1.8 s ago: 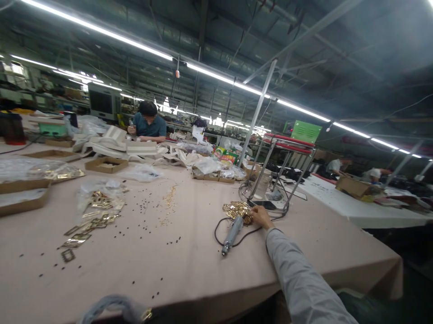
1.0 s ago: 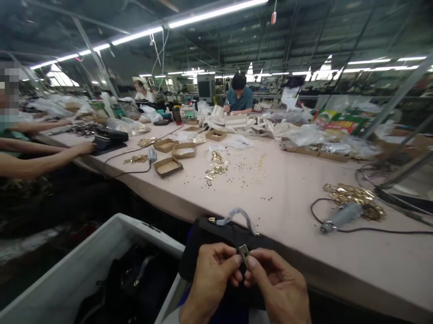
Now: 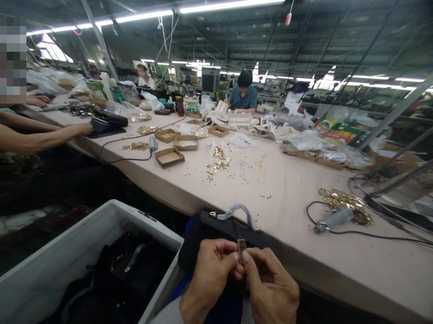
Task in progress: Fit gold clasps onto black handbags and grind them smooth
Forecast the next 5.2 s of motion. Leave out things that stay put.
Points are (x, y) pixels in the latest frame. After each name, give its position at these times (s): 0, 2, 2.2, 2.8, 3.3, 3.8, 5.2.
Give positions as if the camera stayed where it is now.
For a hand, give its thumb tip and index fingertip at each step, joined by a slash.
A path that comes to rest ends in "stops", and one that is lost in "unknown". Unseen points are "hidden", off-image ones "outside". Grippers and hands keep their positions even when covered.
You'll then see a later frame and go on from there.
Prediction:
black handbag: (225, 250) (229, 255) (232, 241) (239, 208) (241, 202) (245, 206) (247, 208)
gold clasp plate: (242, 251) (238, 278) (241, 244) (238, 184) (239, 182) (241, 185) (241, 186)
left hand: (247, 253)/(248, 255) (243, 261)/(234, 274) (241, 233)/(234, 241) (240, 184)/(239, 187) (239, 182)/(236, 187) (238, 185)/(239, 190) (239, 189)/(239, 188)

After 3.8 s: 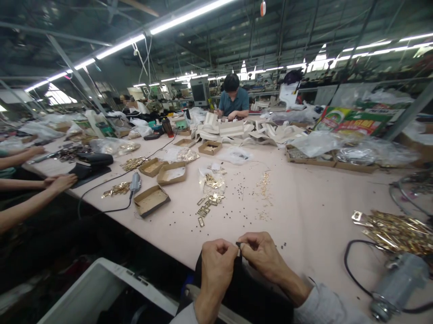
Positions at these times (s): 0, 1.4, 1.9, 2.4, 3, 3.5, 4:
black handbag: (247, 297) (252, 300) (253, 302) (250, 295) (248, 304) (250, 301) (251, 315)
left hand: (235, 247)/(237, 256) (236, 257)/(235, 252) (237, 258)/(236, 252) (235, 255)/(234, 250) (234, 257)/(228, 248) (236, 256)/(232, 251) (236, 259)/(232, 254)
right hand: (241, 245)/(241, 254) (240, 258)/(239, 250) (241, 257)/(240, 250) (240, 256)/(239, 249) (237, 262)/(234, 248) stops

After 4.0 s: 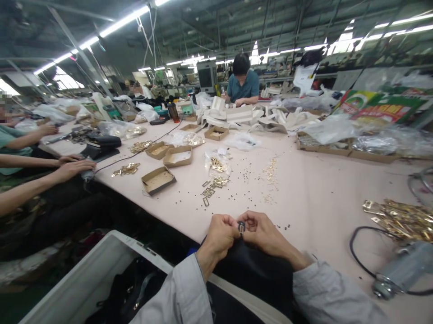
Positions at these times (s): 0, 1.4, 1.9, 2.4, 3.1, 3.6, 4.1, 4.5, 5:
black handbag: (252, 281) (250, 270) (247, 266) (240, 266) (241, 283) (240, 304) (237, 315) (237, 309) (236, 303)
gold clasp plate: (242, 229) (239, 226) (238, 227) (234, 241) (233, 243) (231, 244) (231, 252) (232, 249) (233, 248)
gold rectangular clasp frame: hidden hidden hidden (197, 202) (197, 196) (227, 245) (229, 249) (232, 247) (233, 248)
left hand: (239, 233)/(235, 229) (241, 222)/(231, 220) (240, 238)/(230, 224) (236, 250)/(226, 239) (235, 251)/(223, 239) (236, 249)/(230, 249) (232, 251)/(230, 250) (234, 249)/(231, 250) (235, 244)/(231, 246)
right hand: (239, 235)/(238, 226) (237, 215)/(237, 219) (234, 219)/(236, 222) (202, 203)/(204, 201) (195, 202)/(199, 202) (236, 248)/(225, 252) (238, 261)/(225, 257) (238, 258)/(230, 247) (240, 258)/(232, 243)

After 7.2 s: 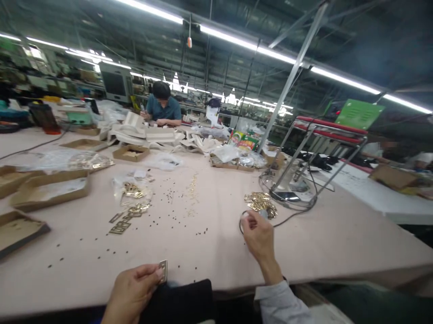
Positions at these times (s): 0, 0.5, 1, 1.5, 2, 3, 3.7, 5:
black handbag: (179, 304) (167, 323) (171, 313) (176, 297) (176, 296) (163, 322) outside hidden
gold clasp plate: (163, 272) (155, 280) (157, 277) (158, 275) (158, 276) (156, 279) (153, 283) hidden
gold rectangular clasp frame: (164, 271) (156, 278) (158, 275) (159, 274) (159, 275) (157, 279) (154, 282) hidden
grey corded electric rotary tool: (262, 217) (256, 223) (232, 204) (221, 198) (218, 199) (216, 204) (195, 227) hidden
left hand: (165, 270)/(161, 274) (162, 274)/(156, 286) (162, 273)/(156, 284) (160, 272)/(156, 281) (161, 273)/(157, 280) (157, 277)/(152, 282) (154, 282)/(150, 284) unknown
right hand: (239, 220)/(242, 215) (251, 220)/(257, 221) (227, 199)/(231, 198) (220, 191)/(222, 192) (217, 192)/(218, 192) (216, 197)/(218, 198) (192, 220)/(194, 221) unknown

